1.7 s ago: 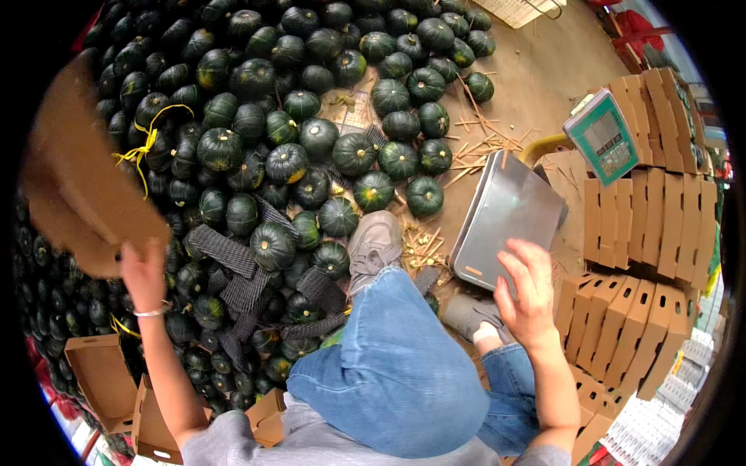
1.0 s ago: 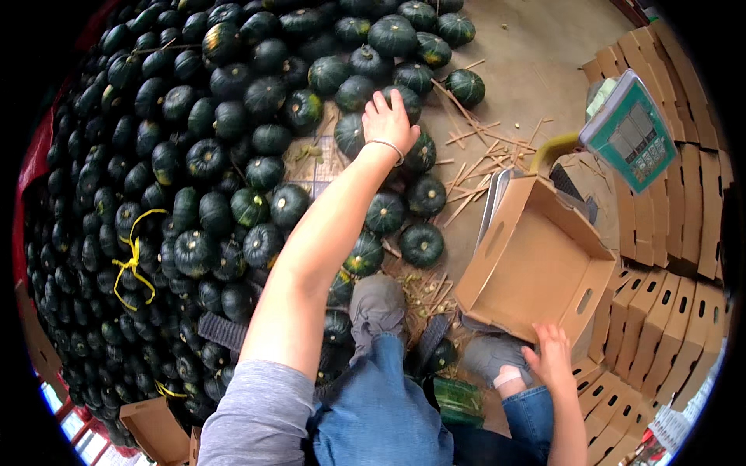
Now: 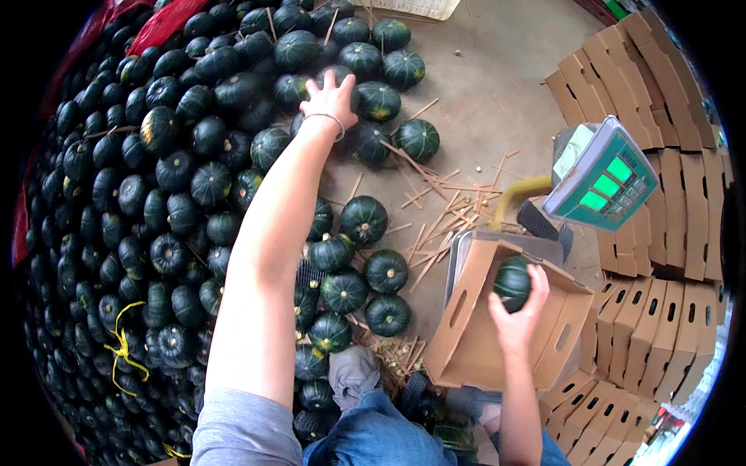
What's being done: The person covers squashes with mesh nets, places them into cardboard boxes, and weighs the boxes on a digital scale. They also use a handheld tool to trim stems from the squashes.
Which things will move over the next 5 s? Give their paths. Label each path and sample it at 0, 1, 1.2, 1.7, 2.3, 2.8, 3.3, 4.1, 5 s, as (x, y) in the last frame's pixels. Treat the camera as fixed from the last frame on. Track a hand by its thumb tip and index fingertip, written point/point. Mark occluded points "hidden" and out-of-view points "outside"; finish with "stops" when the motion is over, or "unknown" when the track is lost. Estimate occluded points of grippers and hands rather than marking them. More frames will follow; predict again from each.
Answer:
large dark green squash: (515, 283) (311, 203) (261, 215) (261, 215) (261, 215) (261, 215) (261, 215) (261, 215) hidden
dark green squash: (336, 89) (273, 233) (260, 242) (260, 242) (260, 242) (260, 242) (260, 242) hidden hidden
dark green squash: (297, 51) (297, 51) (297, 51) (295, 51) (271, 128) (300, 276) (486, 334) (469, 314) (469, 314)
dark green squash: (378, 101) (378, 101) (378, 101) (367, 107) (372, 107) (511, 277) (505, 256) hidden hidden
left hand: (350, 120)/(351, 76) (280, 256)/(270, 215) (249, 203)/(243, 177) (305, 70)/(289, 39) (236, 130)/(262, 107) (281, 280)/(293, 244) (485, 357)/(482, 304) (333, 146)/(326, 109) (335, 150)/(324, 113)
right hand: (495, 299)/(529, 269) (340, 250)/(346, 197) (338, 151)/(347, 125) (357, 132)/(362, 96) (361, 131)/(365, 94) (534, 283)/(527, 226) (519, 270)/(528, 251) (419, 132)/(432, 108) (393, 97)/(393, 64)

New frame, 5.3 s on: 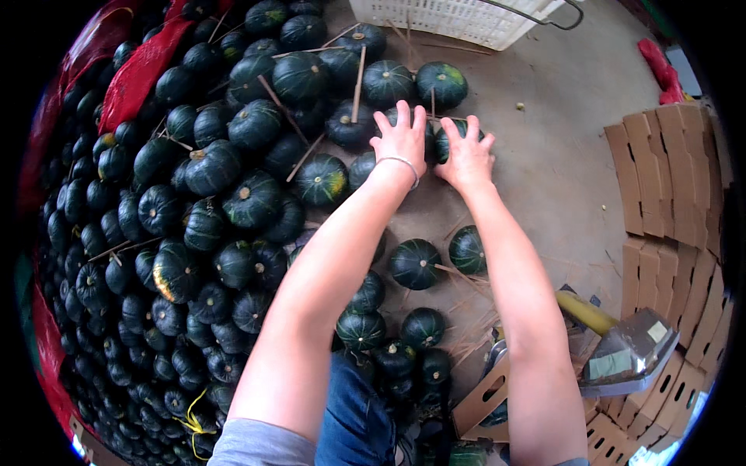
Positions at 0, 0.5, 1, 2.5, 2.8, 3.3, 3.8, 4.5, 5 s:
dark green squash: (459, 141) (522, 429) (552, 390) (558, 381) stops
dark green squash: (407, 133) (405, 136) (466, 326) (517, 407) (519, 413) stops
dark green squash: (388, 84) (388, 84) (388, 84) (388, 84) (394, 77) (444, 184) (461, 390) (567, 465) (588, 411)
dark green squash: (253, 200) (253, 200) (253, 200) (253, 200) (253, 200) (253, 200) (258, 201) (395, 372) (556, 424)
left hand: (418, 159)/(418, 111) (423, 147)/(408, 114) (462, 322)/(468, 286) (395, 129)/(395, 95) (406, 99)/(409, 59) (440, 192)/(437, 142) (277, 224)/(284, 178) (374, 363)/(401, 307) (548, 435)/(565, 402)
right hand: (446, 169)/(448, 124) (542, 440)/(535, 392) (567, 400)/(566, 386) (526, 415)/(534, 403) (518, 434)/(529, 424) (493, 391)/(519, 357) (459, 416)/(481, 348) outside/(595, 428) (571, 421)/(601, 398)

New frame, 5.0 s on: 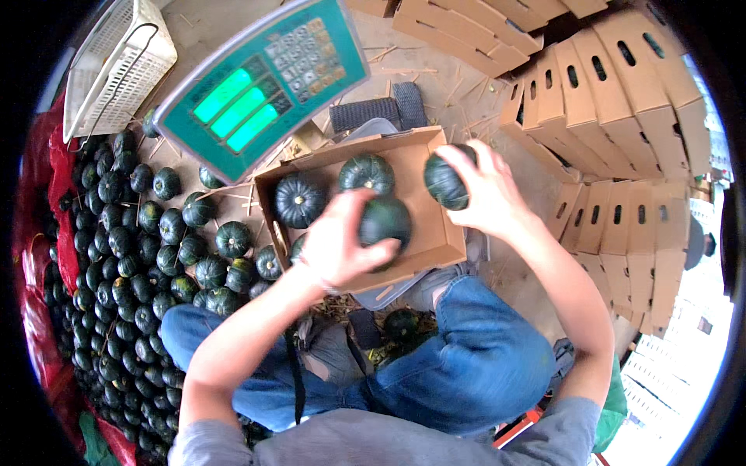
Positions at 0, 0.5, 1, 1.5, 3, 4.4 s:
dark green squash: (451, 177) (411, 178) (411, 178) (411, 178) (412, 165) (417, 164)
dark green squash: (384, 226) (416, 231) stops
metal pruning shears: hidden (480, 224) (487, 218) (470, 240) (445, 173) (330, 199)
left hand: (388, 247)/(366, 195) (352, 239)/(347, 226) (330, 325)/(324, 310) (408, 239)/(408, 224) (413, 180)/(394, 148) (290, 209)/(273, 207)
right hand: (455, 208)/(443, 148) (478, 197)/(488, 165) (485, 230)/(497, 204) (496, 248)/(483, 226) (471, 177)/(440, 156) (367, 201)/(328, 179)

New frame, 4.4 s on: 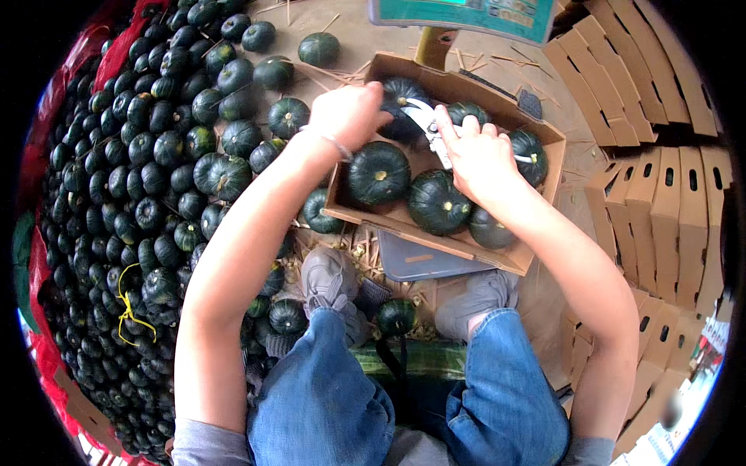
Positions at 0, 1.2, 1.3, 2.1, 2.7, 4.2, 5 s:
dark green squash: (241, 137) (241, 137) (241, 137) (241, 137) (241, 137) (241, 137) (223, 186)
small green squash: hidden hidden hidden hidden hidden (218, 216) (247, 295)
metal pruning shears: (434, 130) (569, 241) (560, 241) (518, 241) (513, 249) (519, 270) (510, 270)
left hand: (385, 114)/(368, 102) (448, 224)/(457, 192) (454, 215)/(465, 176) unknown
right hand: (464, 160)/(444, 112) (552, 254)/(568, 202) (548, 256)/(565, 202) (500, 283)/(519, 226) (499, 288)/(509, 230) (514, 304)/(508, 243) (504, 302)/(498, 241)

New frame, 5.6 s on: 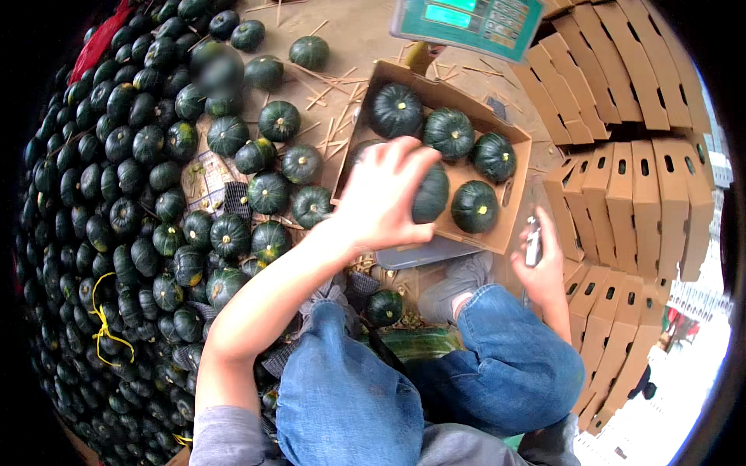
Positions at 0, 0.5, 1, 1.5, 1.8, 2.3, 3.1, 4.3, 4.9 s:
dark green squash: (366, 161) (366, 161) (366, 161) (366, 161) (366, 161) (366, 161) (347, 249) (381, 171) (379, 172)
metal pruning shears: (533, 241) (507, 266) (510, 265) stops
black foam mesh net: (361, 288) (374, 289) (401, 294) (336, 297) (326, 296) (351, 290) (343, 262) (380, 172) (377, 176)
left hand: (425, 220)/(436, 152) (359, 297)/(357, 290) (394, 281)/(395, 262) (337, 268)/(335, 249) (308, 245)/(324, 240) (336, 257)/(346, 206) (296, 217)/(312, 211) (256, 340)/(242, 325) (273, 319)/(253, 268)
right hand: (517, 256)/(534, 210) (503, 263)/(525, 247) (504, 285)/(503, 251) (359, 268)/(365, 260) (347, 279)/(336, 265) (382, 279)/(380, 254) (388, 231)/(397, 229) (387, 186)/(382, 139) (297, 291)/(281, 246)

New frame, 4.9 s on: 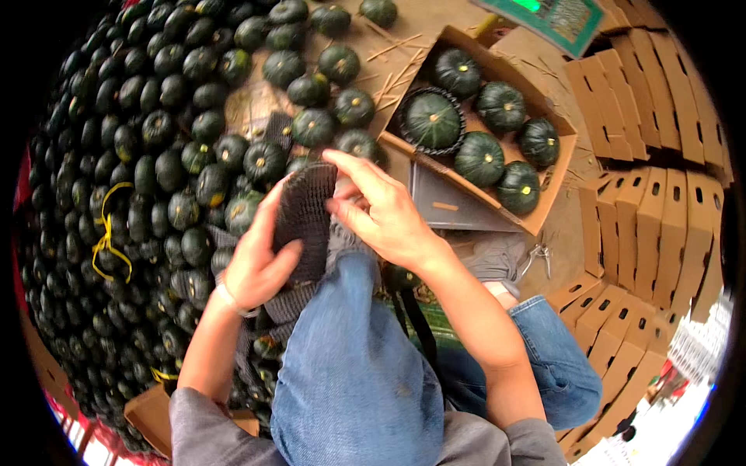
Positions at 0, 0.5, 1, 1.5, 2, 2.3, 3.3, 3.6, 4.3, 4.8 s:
dark green squash: (457, 73) (457, 73) (457, 73) (463, 88) (413, 196) (401, 181) (450, 73) stops
black foam mesh net: (304, 221) (363, 222) (402, 203) (466, 88) (409, 182) (400, 181) (449, 74) (450, 82) stops
black foam mesh net: hidden hidden hidden hidden hidden hidden (219, 237) (229, 246) (331, 212) (403, 228)
left hand: (295, 242)/(289, 182) (353, 175)/(371, 170) (377, 160)/(404, 131) (448, 80)/(440, 84) (346, 140)/(384, 134) (382, 199)/(379, 148) (411, 132)/(399, 105) (217, 251)/(223, 235) (336, 206)/(319, 157) (396, 190)/(411, 183)
right hand: (332, 211)/(327, 162) (408, 219)/(396, 192) (430, 209)/(429, 183) (485, 71)/(491, 70) (452, 137)/(448, 159) (409, 208)/(437, 142) (440, 87)/(451, 47) (453, 134)/(462, 107) (344, 188)/(347, 152) (437, 230)/(430, 195)

